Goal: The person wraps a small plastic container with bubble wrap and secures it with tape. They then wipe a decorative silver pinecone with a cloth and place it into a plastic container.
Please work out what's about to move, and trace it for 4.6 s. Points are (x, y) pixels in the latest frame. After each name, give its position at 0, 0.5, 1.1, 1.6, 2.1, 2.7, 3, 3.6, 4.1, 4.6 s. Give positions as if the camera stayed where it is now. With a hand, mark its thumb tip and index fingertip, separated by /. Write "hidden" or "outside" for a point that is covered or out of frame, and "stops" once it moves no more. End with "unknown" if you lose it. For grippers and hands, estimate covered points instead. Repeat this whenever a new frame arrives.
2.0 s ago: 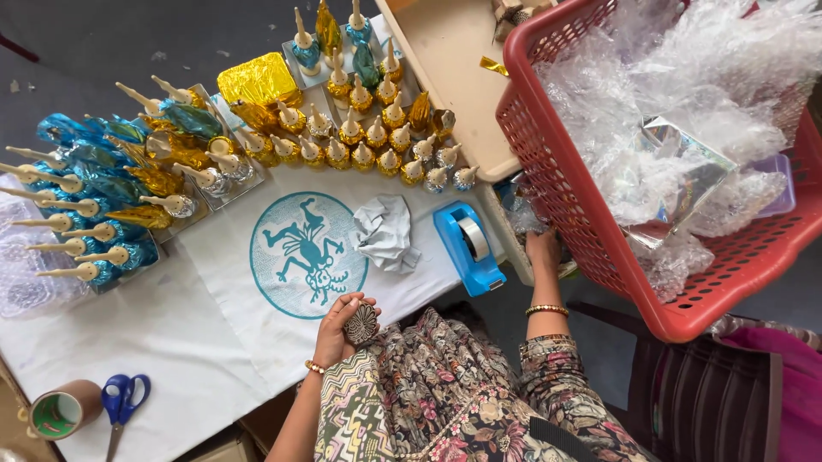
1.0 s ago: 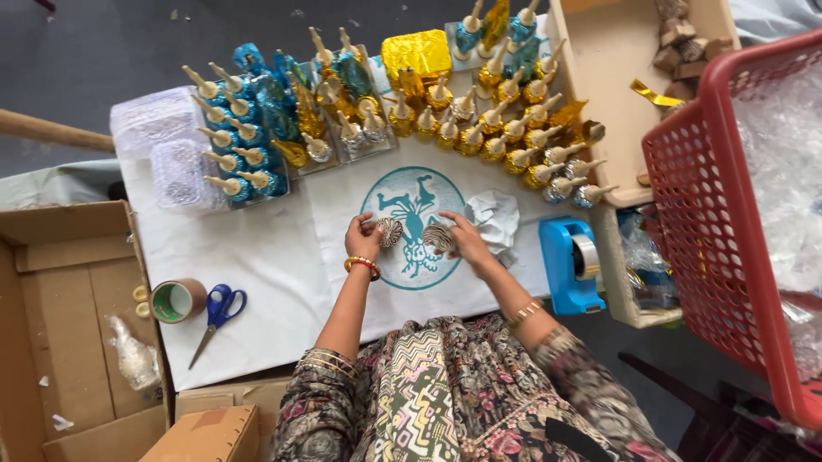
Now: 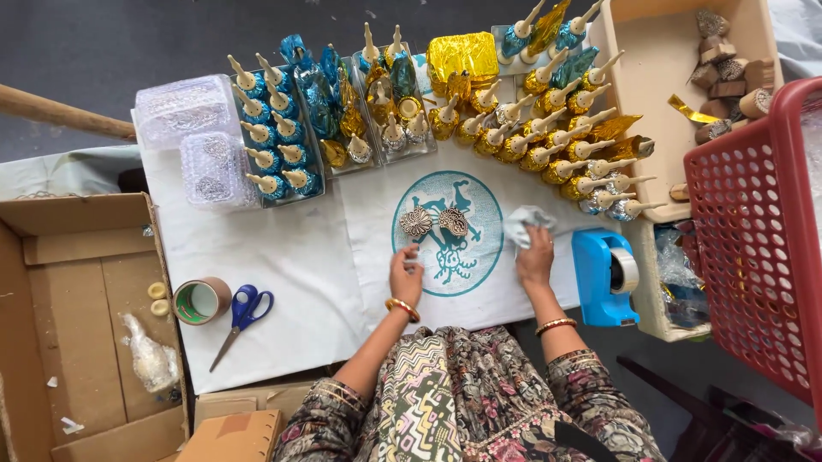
silver pinecone ornament: (452, 222) (453, 235) (454, 252) (447, 258) (440, 263) (448, 275) (465, 276) (456, 267) (456, 271) (455, 276)
white wiping cloth: (528, 226) (442, 224) (476, 221) (468, 255) (460, 264) (466, 268) (477, 247) (471, 255) (448, 271) (468, 237)
left hand: (421, 266)/(417, 248) (439, 276)/(444, 272) (449, 263)/(452, 259) (455, 264)/(454, 263) (441, 256)/(441, 258) (430, 259)/(432, 254) (480, 272)/(452, 253) (447, 256)/(431, 250) (420, 257)/(423, 237) (469, 267)/(442, 242)
right hand: (514, 242)/(518, 228) (451, 236)/(443, 212) (471, 217)/(465, 223) (459, 253)/(453, 240) (457, 267)/(456, 251) (460, 264)/(457, 251) (471, 245)/(461, 245) (470, 247)/(463, 248) (448, 274)/(446, 248) (470, 230)/(462, 232)

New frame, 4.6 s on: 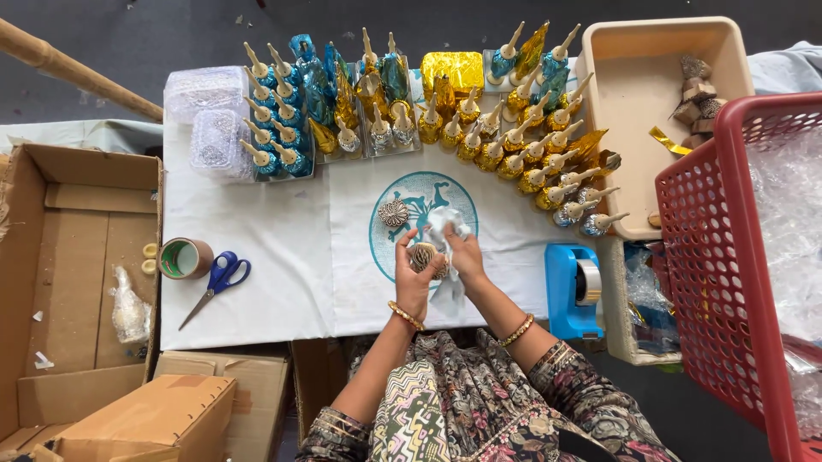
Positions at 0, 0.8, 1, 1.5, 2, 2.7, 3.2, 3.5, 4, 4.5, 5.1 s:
round silver pinecone ornament: (393, 213) (393, 213) (393, 213) (393, 216) (430, 241) (434, 248) (427, 238) (428, 237) (423, 241) (432, 251) (417, 246)
silver pinecone ornament: (423, 258) (434, 256) (436, 255) (442, 198) (449, 198) stops
white wiping cloth: (446, 232) (413, 255) (449, 239) (447, 219) (448, 229) (447, 234) (442, 223) (448, 224) (436, 224) (431, 220) (418, 227)
left hand: (440, 255)/(419, 231) (394, 242)/(410, 235) (428, 244)/(433, 233) (398, 220)/(378, 204) (437, 234)/(431, 231) (442, 253)/(435, 233) (438, 239)/(429, 230) (428, 229)/(416, 219) (422, 234)/(421, 224) (441, 249)/(435, 240) (398, 229)/(410, 215)
right hand: (448, 225)/(442, 229) (424, 269)/(415, 250) (432, 258)/(443, 236) (454, 232)/(441, 214) (444, 230)/(453, 216) (442, 229)/(434, 228) (433, 228)/(427, 234) (446, 221)/(439, 216) (431, 222)/(431, 216) (426, 226)/(420, 230) (408, 250)/(405, 208)

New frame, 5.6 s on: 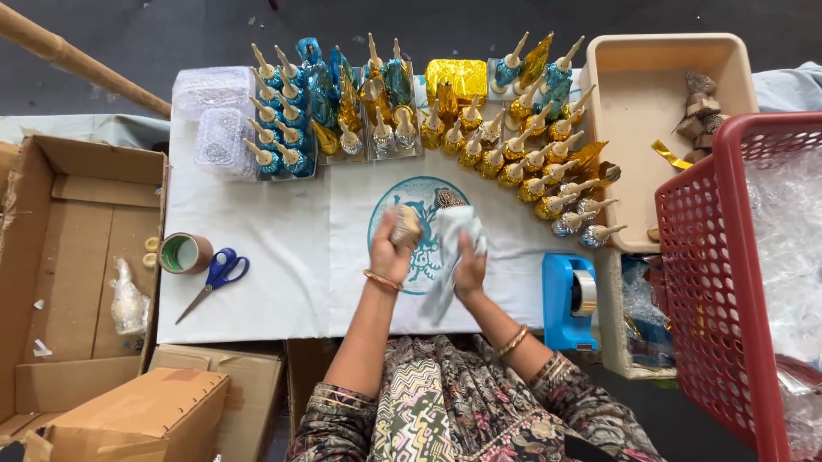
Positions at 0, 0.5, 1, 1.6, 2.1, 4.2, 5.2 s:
round silver pinecone ornament: (405, 227) (411, 230) (416, 233) (417, 214) (423, 210) (416, 229) (416, 229)
silver pinecone ornament: (448, 199) (448, 199) (448, 199) (448, 199) (459, 195) (448, 224) (448, 224)
white wiping cloth: (455, 241) (438, 240) (462, 245) (491, 237) (501, 251) stops
left hand: (385, 213)/(396, 212) (429, 242)/(432, 229) (417, 230)/(412, 220) (425, 233)/(419, 209) (428, 248)/(420, 219) unknown
right hand: (456, 242)/(445, 242) (436, 231)/(416, 230) (467, 236)/(462, 239) (486, 265)/(481, 243) (455, 223)/(459, 187) (462, 310)/(451, 287) (452, 306)/(440, 293)

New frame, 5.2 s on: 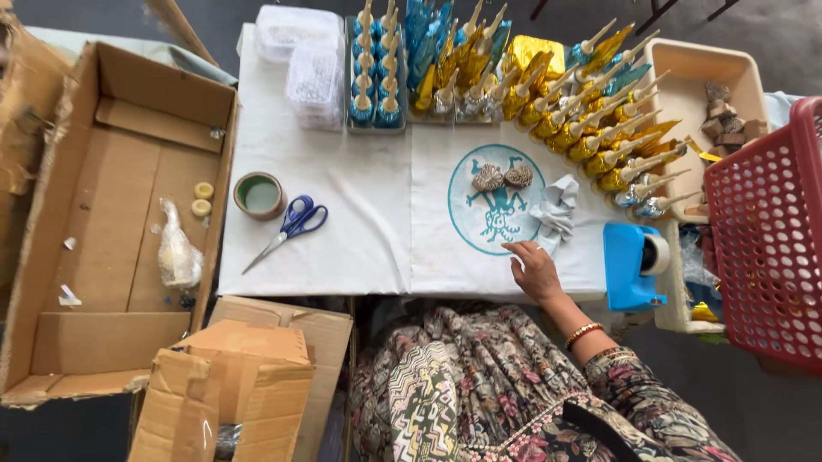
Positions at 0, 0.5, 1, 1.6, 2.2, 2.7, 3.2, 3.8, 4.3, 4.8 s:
round silver pinecone ornament: (488, 178) (488, 178) (488, 178) (488, 178) (488, 178) (488, 176) (499, 176) (517, 181) (493, 186) (473, 185)
small clear plastic container: hidden hidden hidden (469, 231) (438, 228) (413, 214) (435, 221) (446, 191) stops
right hand: (513, 258)/(504, 245) (512, 242)/(504, 230) (518, 217)/(512, 206) (486, 245)/(486, 219) (470, 234)/(466, 207) (462, 201)/(483, 178) (469, 205)/(491, 183) (488, 206)/(506, 193) (467, 216)/(481, 193) (451, 214)/(467, 187)

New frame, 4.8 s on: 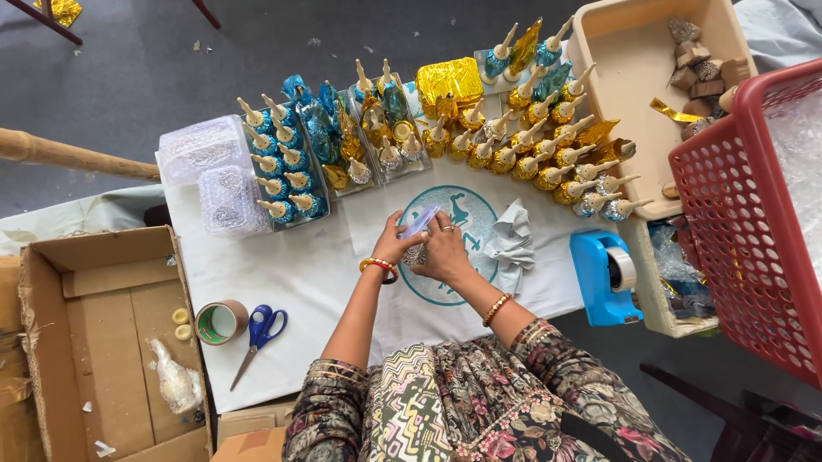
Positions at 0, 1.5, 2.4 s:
round silver pinecone ornament: (415, 255) (413, 234) (417, 234)
left hand: (424, 238)/(398, 211) (412, 255)/(403, 227) (413, 261)/(408, 215)
right hand: (414, 269)/(425, 235) (449, 250)/(446, 222) (442, 254)/(433, 215)

